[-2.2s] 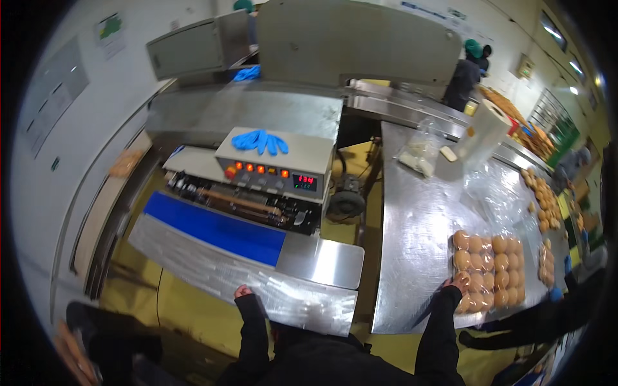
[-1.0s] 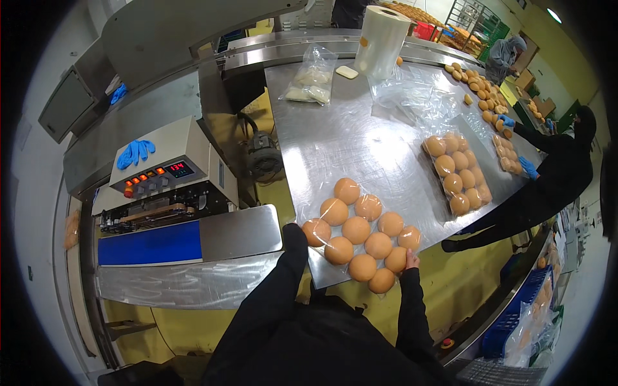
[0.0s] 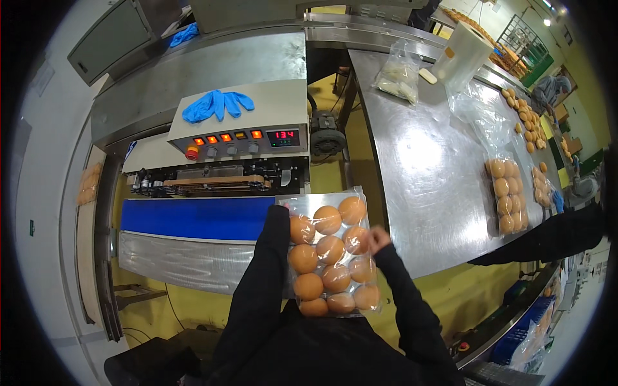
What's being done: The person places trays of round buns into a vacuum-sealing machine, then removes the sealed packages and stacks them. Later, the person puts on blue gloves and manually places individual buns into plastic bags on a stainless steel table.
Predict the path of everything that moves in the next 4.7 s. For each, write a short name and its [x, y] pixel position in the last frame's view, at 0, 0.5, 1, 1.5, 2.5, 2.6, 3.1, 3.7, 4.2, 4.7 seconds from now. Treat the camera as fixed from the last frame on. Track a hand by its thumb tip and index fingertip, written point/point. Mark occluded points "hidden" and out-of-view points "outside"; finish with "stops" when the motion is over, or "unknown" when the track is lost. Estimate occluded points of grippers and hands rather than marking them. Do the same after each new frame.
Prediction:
clear plastic bag of twelve buns: [333, 256] [325, 260] [323, 265] [324, 258] [327, 248] [327, 248] [308, 245] [273, 245] [255, 245] [214, 242]
left hand: [289, 204]/[291, 211] [286, 197]/[285, 201] [282, 204]/[284, 205] [277, 194]/[280, 200] [275, 190]/[284, 193] [273, 190]/[282, 193] [248, 190]/[257, 193] [222, 190]/[228, 195] [214, 193]/[216, 195] [202, 245]/[187, 232]
right hand: [365, 235]/[368, 234] [333, 197]/[345, 198] [335, 176]/[345, 176] [362, 189]/[363, 193] [374, 184]/[374, 189] [374, 183]/[374, 189] [348, 178]/[349, 183] [313, 178]/[314, 183] [303, 188]/[303, 190] [228, 251]/[241, 234]

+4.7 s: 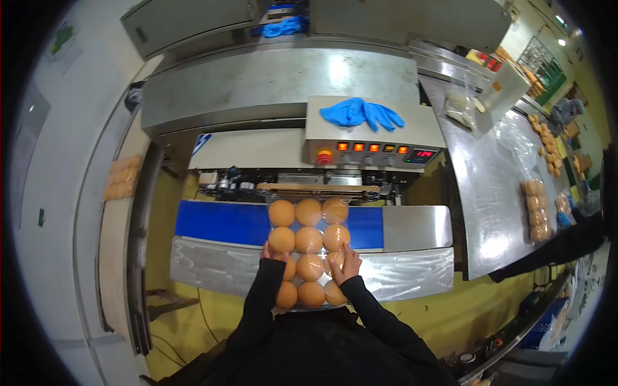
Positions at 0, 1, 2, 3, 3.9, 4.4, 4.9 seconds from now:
clear plastic bag of twelve buns: [309, 252] [248, 247] [208, 250] [230, 259] [120, 222] [114, 222] [114, 222]
left hand: [287, 256]/[267, 242] [236, 270]/[228, 267] [207, 281]/[205, 284] [205, 268]/[205, 267] [113, 221]/[108, 220] [199, 263]/[197, 249] [318, 310]/[322, 305]
right hand: [332, 261]/[347, 243] [271, 263]/[282, 248] [232, 257]/[237, 239] [291, 239]/[296, 243] [151, 219]/[153, 221] [201, 272]/[202, 278] [340, 338]/[339, 338]

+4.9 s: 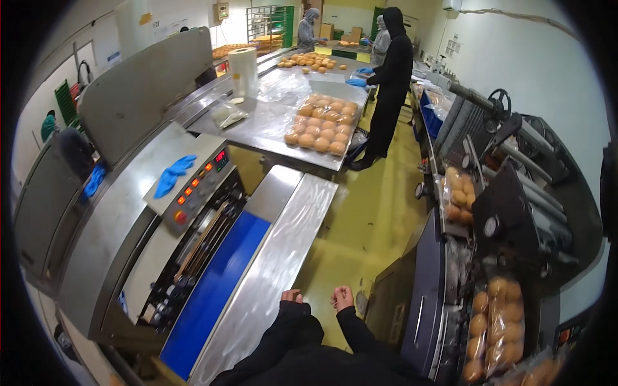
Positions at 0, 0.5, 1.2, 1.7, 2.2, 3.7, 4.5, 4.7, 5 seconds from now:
clear plastic bag of twelve buns: [318, 133] [318, 133] [323, 136] [320, 150] [305, 193] [294, 189] [293, 192] [288, 199] [282, 212]
left hand: [300, 296]/[298, 291] [282, 185]/[276, 189] [280, 146]/[279, 152] [281, 167]/[278, 171] [254, 203]/[250, 211] [236, 212]/[241, 213] [239, 227]/[243, 227] [232, 236]/[237, 237] [224, 251]/[229, 252]
right hand: [336, 287]/[337, 289] [359, 223]/[361, 224] [346, 151]/[348, 155] [352, 169]/[354, 174] [307, 177]/[308, 179] [274, 164]/[276, 166] [270, 166]/[273, 168] [265, 170]/[267, 172] [256, 179]/[259, 180]

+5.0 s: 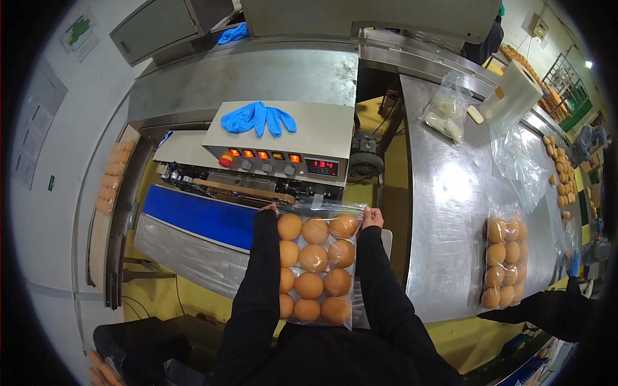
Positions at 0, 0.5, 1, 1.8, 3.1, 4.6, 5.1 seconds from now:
clear plastic bag of twelve buns: [313, 267] [287, 257] [250, 250] [198, 237] [157, 220] [142, 219] [102, 224]
left hand: [276, 199]/[279, 205] [260, 198]/[260, 206] [236, 193]/[239, 195] [200, 245]/[191, 231] [163, 232]/[163, 227] [140, 217]/[141, 218] [98, 222]/[98, 224]
right hand: [371, 206]/[371, 211] [346, 203]/[346, 207] [297, 239]/[304, 234] [222, 259]/[237, 248] [177, 237]/[187, 226] [185, 210]/[188, 214] [123, 232]/[124, 233]

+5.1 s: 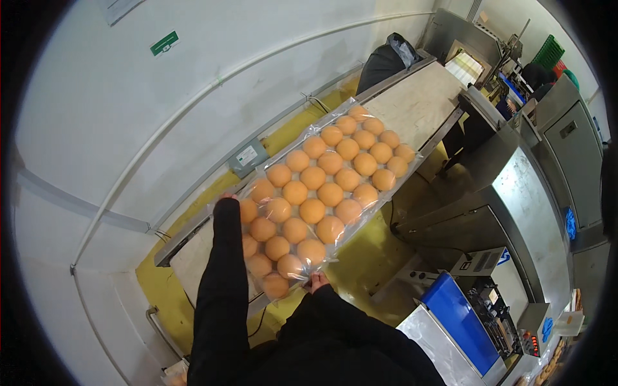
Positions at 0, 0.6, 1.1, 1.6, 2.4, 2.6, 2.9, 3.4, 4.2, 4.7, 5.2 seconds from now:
left hand: [235, 198]/[231, 199] [397, 326]/[403, 312] outside outside [518, 372]/[515, 375] [517, 368]/[515, 369] [513, 372]/[512, 372] [497, 360]/[495, 360] [491, 355]/[489, 355] [492, 349]/[488, 352] [491, 347]/[489, 348]
right hand: [313, 272]/[312, 274] [359, 340]/[356, 341] outside outside outside outside outside outside [497, 366]/[496, 366] [503, 364]/[501, 365] [504, 368]/[502, 369]

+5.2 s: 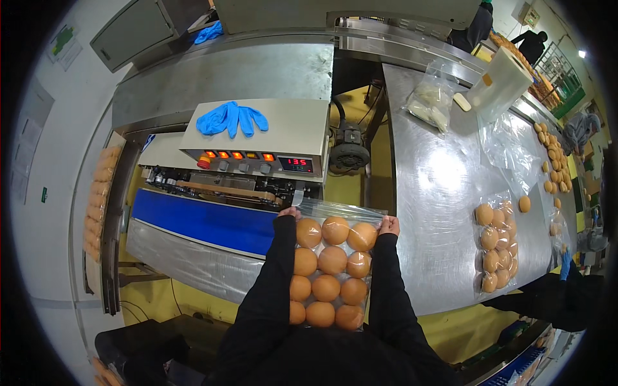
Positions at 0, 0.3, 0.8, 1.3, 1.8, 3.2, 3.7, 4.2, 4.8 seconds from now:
clear plastic bag of twelve buns: [330, 271] [332, 271] [316, 268] [282, 262] [229, 250] [133, 244] [119, 234] [109, 230] [107, 234]
left hand: [294, 206]/[297, 208] [292, 209]/[296, 212] [276, 203]/[277, 207] [247, 200]/[250, 206] [230, 197]/[234, 199] [178, 239]/[179, 234] [163, 234]/[166, 231] [147, 231]/[150, 231] [147, 247]/[151, 247]
right hand: [387, 215]/[386, 219] [386, 214]/[386, 218] [370, 207]/[370, 211] [339, 201]/[338, 205] [318, 198]/[318, 203] [201, 254]/[212, 242] [181, 247]/[190, 237] [166, 241]/[172, 228] [164, 236]/[167, 222]

